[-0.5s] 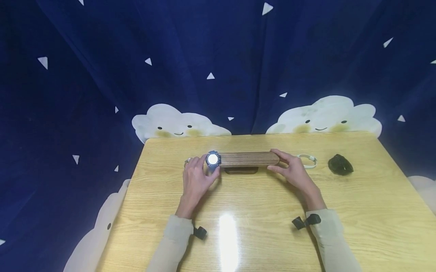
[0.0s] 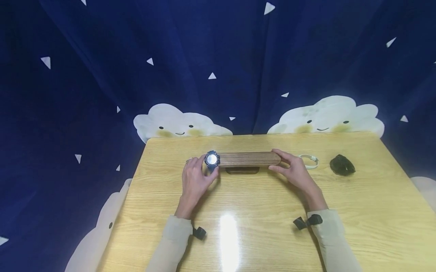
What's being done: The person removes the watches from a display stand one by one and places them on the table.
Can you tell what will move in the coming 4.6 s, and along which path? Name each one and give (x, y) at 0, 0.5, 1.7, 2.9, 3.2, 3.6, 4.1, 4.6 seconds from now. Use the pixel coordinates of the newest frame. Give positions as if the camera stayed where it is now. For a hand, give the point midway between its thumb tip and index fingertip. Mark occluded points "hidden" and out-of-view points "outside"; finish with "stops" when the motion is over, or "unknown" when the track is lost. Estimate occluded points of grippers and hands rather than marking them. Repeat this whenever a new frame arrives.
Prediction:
black digital wristwatch: (212, 160) (210, 160) (206, 161) (198, 157) (194, 156) (188, 155) (183, 155) (176, 154)
left hand: (213, 162) (212, 162) (208, 162) (200, 159) (196, 158) (190, 158) (185, 157) (178, 157)

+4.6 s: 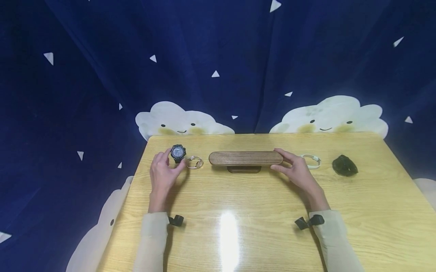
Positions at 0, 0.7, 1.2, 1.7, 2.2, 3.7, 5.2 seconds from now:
black digital wristwatch: (178, 153) (173, 154) (171, 155) (170, 157) (169, 158) (172, 161) (172, 161)
left hand: (180, 155) (175, 155) (173, 157) (171, 158) (171, 160) (174, 162) (178, 158)

